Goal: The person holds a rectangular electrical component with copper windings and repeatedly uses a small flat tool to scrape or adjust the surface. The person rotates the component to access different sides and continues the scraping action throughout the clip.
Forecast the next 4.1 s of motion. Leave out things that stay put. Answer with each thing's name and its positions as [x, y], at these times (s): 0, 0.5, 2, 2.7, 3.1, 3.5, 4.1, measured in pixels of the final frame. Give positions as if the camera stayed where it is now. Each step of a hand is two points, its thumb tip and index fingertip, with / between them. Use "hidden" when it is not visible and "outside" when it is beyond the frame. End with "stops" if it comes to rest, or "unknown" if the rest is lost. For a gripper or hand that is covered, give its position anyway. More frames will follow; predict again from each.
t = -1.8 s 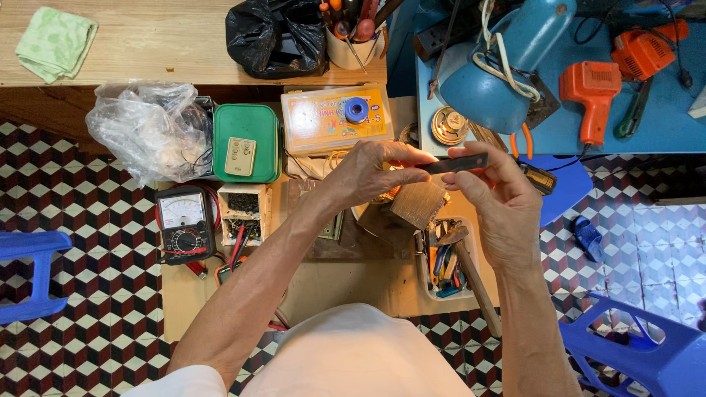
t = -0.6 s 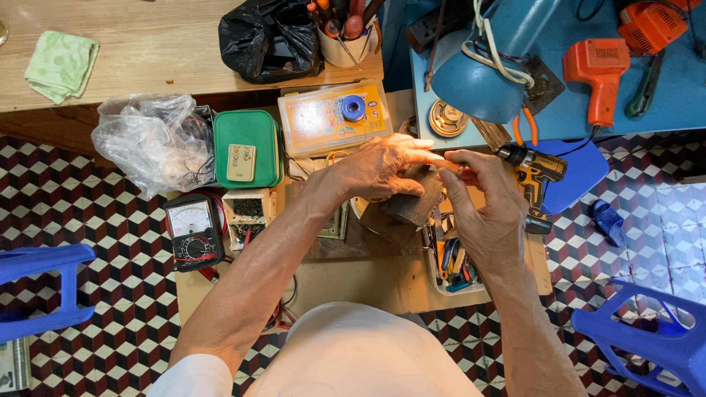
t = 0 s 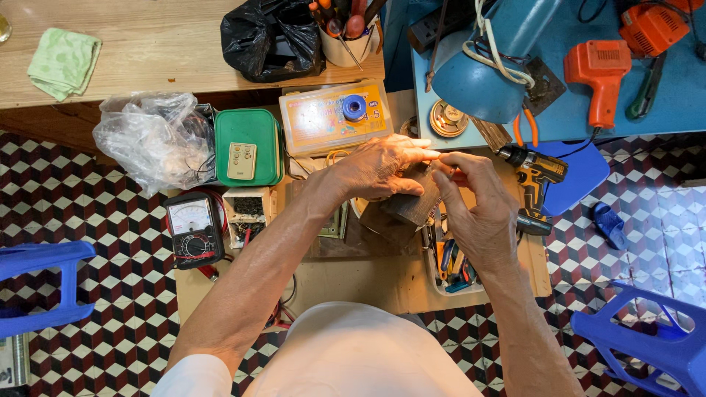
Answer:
left hand: [420, 195]/[438, 156] [420, 196]/[439, 156] [420, 194]/[435, 145] [413, 196]/[423, 163] [411, 195]/[416, 163] [413, 190]/[417, 162] [422, 189]/[427, 161]
right hand: [435, 177]/[442, 159] [434, 176]/[442, 159] [425, 167]/[435, 156] [419, 164]/[425, 144] [416, 162]/[413, 150] [486, 148]/[476, 147] [489, 142]/[490, 150]

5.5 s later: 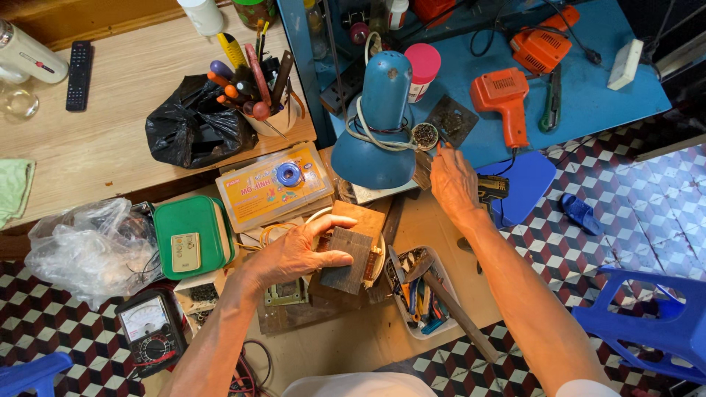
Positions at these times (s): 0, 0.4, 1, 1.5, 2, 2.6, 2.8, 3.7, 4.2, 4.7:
transformer with copper windings: [347, 260] [348, 260] [349, 258] [353, 254] [353, 253] [354, 246] [345, 244] [346, 251] [352, 249] [356, 242]
thin flat metal strip: hidden hidden [430, 159] [368, 214] [365, 214] [379, 200] [405, 200] [367, 221] [357, 230] [350, 223]
left hand: [349, 262]/[355, 225] [350, 261]/[355, 224] [350, 260]/[350, 219] [355, 258]/[344, 204] [354, 258]/[342, 208] [351, 258]/[340, 200] [349, 248]/[332, 190] [339, 235]/[337, 203] [354, 249]/[346, 206] [357, 243]/[351, 208]
right hand: [434, 166]/[437, 164] [435, 167]/[439, 167] [443, 167]/[446, 166] [388, 220]/[388, 221] [385, 220]/[385, 223] [403, 210]/[402, 207] [424, 217]/[424, 209] [368, 233]/[375, 211] [357, 232]/[364, 211] [354, 230]/[361, 211]

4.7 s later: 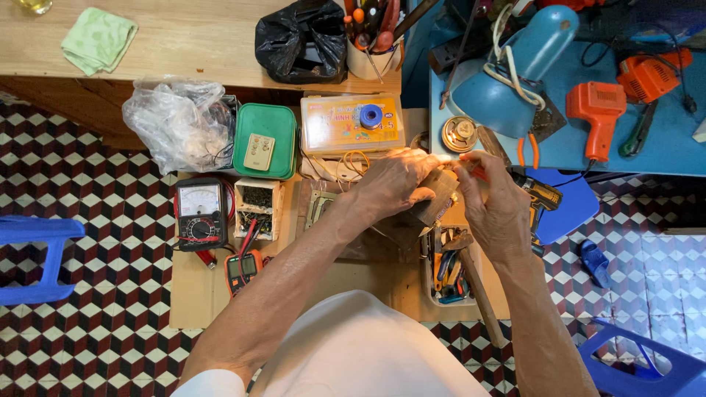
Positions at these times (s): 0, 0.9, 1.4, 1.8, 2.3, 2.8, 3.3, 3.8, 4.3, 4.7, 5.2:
thin flat metal strip: hidden hidden hidden hidden hidden hidden hidden hidden hidden [452, 169] [474, 141]
left hand: [432, 197]/[440, 163] [434, 194]/[448, 159] [435, 193]/[447, 159] [434, 192]/[447, 157] [434, 191]/[446, 146] [433, 190]/[442, 137] [430, 191]/[440, 140] [430, 192]/[437, 145] [430, 188]/[436, 141] [428, 189]/[432, 141] [435, 187]/[444, 130]
right hand: [457, 172]/[471, 156] [452, 171]/[465, 156] [449, 168]/[460, 150] [449, 163]/[462, 149] [441, 167]/[452, 156] [454, 151]/[450, 134] [441, 163]/[443, 143] [482, 167]/[484, 160] [455, 192]/[457, 181] [469, 181]/[469, 175] [478, 163]/[485, 147]

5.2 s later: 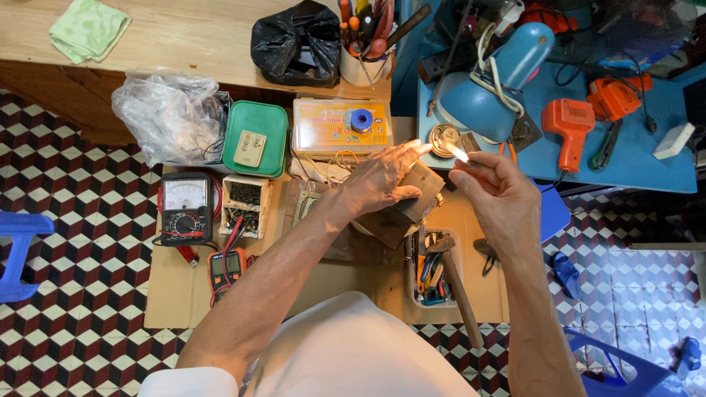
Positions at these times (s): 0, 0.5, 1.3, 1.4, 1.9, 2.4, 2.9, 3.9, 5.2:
thin flat metal strip: [458, 153] [436, 167] [429, 165] [428, 163] [426, 160] hidden hidden hidden hidden
left hand: [419, 197]/[429, 143] [420, 194]/[431, 151] [421, 192]/[429, 146] [422, 191]/[428, 146] [420, 191]/[428, 148] [419, 192]/[424, 149] [419, 195]/[422, 151] [416, 210]/[415, 184] [407, 165]/[410, 158]
right hand: [461, 173]/[467, 159] [441, 173]/[448, 165] [431, 174]/[437, 165] [430, 172]/[436, 163] [429, 170]/[435, 158] [428, 166]/[435, 146] [434, 164]/[429, 157] [435, 204]/[433, 203] [464, 191]/[457, 191]

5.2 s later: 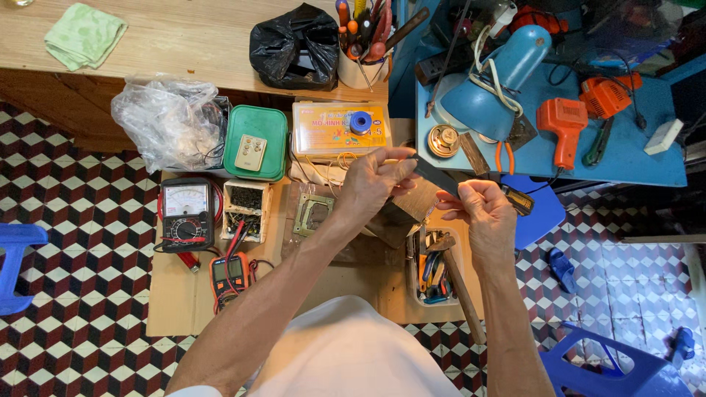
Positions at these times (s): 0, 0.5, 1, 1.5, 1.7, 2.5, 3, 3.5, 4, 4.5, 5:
transformer with copper windings: [414, 197] [414, 197] [414, 197] [426, 196] [430, 195] [423, 196] [423, 194] [420, 195] [417, 201] stops
thin flat metal strip: [437, 176] [423, 194] [473, 183] [456, 184] [442, 192] [438, 174] [435, 172] [431, 171] hidden hidden hidden
left hand: [410, 162]/[412, 156] [403, 178]/[402, 187] [400, 187]/[396, 192] [418, 194]/[418, 163] [418, 199]/[425, 168] [417, 198]/[420, 172] [418, 197]/[421, 171] [419, 198]/[420, 171] [416, 201]/[426, 180] [416, 201]/[424, 179] [413, 199]/[420, 178]
right hand: [466, 187]/[458, 187] [449, 203]/[447, 205] [493, 193]/[491, 192] [466, 181]/[469, 181] [450, 186]/[451, 182] [438, 176]/[444, 174] [430, 175]/[442, 170] [421, 173]/[434, 173] [438, 167]/[433, 152] [419, 178]/[424, 164] [440, 181]/[441, 174]

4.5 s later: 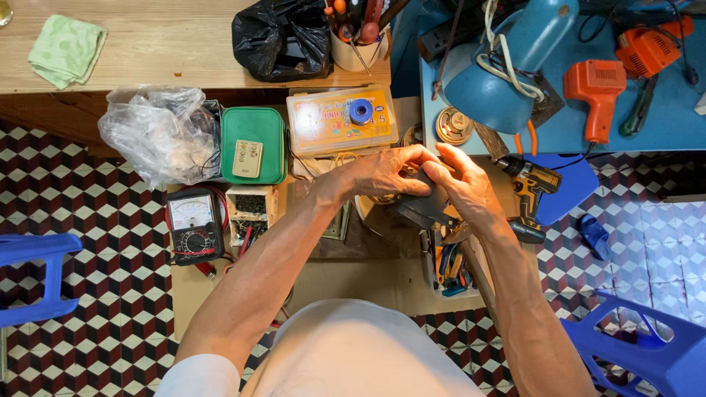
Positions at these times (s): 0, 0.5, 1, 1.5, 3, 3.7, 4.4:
thin flat metal strip: [430, 214] [430, 214] [429, 205] [470, 186] [442, 160] hidden hidden
left hand: [427, 193]/[437, 165] [423, 191]/[432, 164] [424, 184]/[428, 153] [429, 183]/[424, 152] [428, 185]/[423, 155] [427, 184]/[422, 154] [425, 190]/[432, 160]
right hand: [430, 166]/[437, 147] [454, 168]/[456, 157] [461, 208]/[458, 210] [478, 185]/[483, 180] [445, 167]/[450, 160] [432, 162]/[440, 159] [434, 161]/[434, 139]

